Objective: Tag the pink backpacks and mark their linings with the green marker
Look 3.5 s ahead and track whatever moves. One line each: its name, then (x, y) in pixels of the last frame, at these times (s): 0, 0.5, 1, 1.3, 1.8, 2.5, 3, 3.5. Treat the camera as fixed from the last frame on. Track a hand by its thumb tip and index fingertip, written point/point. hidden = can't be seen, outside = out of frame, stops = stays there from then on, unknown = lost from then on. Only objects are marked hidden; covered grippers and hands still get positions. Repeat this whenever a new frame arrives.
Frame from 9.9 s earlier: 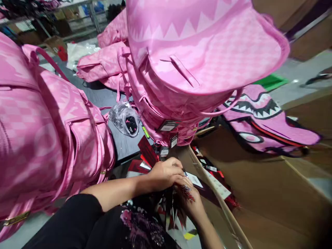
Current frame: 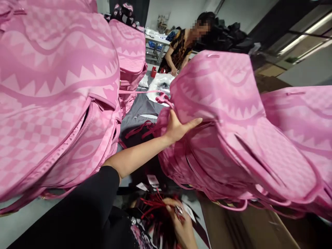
bundle of red hang tags: (158, 216) (137, 154) (140, 160) (138, 150) (141, 153) (141, 139) stops
red hang tag: hidden hidden hidden hidden hidden (147, 153) (148, 182) hidden
left hand: (201, 116)/(175, 103) (212, 115)/(195, 99) unknown
right hand: (168, 206)/(166, 204) (135, 142)/(134, 140) (141, 138)/(139, 138) (138, 138)/(137, 136) (141, 141)/(139, 139) (154, 152)/(155, 145) (157, 183)/(153, 181) (166, 177)/(165, 172)

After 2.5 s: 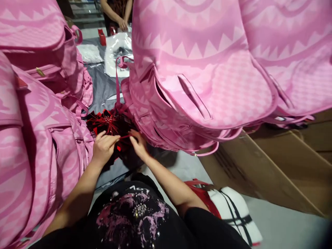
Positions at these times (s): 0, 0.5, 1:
red hang tag: (121, 143) (136, 166) hidden
left hand: (116, 140)/(120, 139) (133, 164)/(135, 164) (144, 151)/(144, 151)
right hand: (129, 138)/(128, 130) (144, 164)/(141, 162) (154, 150)/(152, 146)

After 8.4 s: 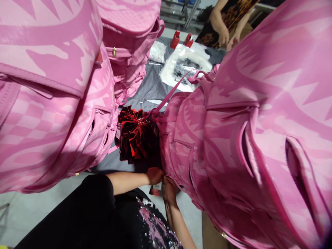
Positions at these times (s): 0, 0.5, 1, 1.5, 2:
left hand: (164, 181)/(162, 178) (163, 180)/(161, 178) (143, 140)/(144, 139) (134, 129)/(134, 131) (134, 142)/(132, 144)

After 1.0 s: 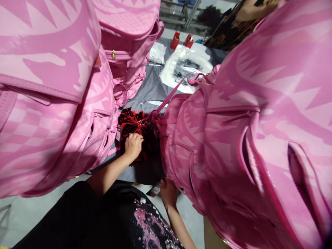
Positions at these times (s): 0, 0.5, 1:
left hand: (143, 142)/(144, 141) (134, 131)/(134, 133) (134, 144)/(133, 146)
right hand: (160, 177)/(158, 176) (138, 133)/(135, 130) (142, 143)/(138, 142)

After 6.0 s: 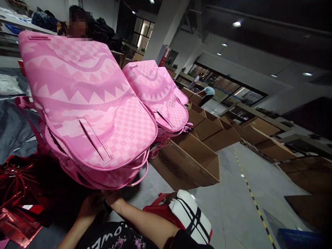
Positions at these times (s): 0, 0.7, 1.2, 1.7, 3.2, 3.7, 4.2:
red hang tag: hidden (107, 201) (104, 196) (103, 198) (100, 197) stops
left hand: (104, 196)/(105, 197) (102, 199)/(106, 198) (104, 200)/(102, 200) (102, 202)/(101, 201) (98, 200)/(100, 199) (98, 199)/(99, 197) (96, 200)/(97, 198)

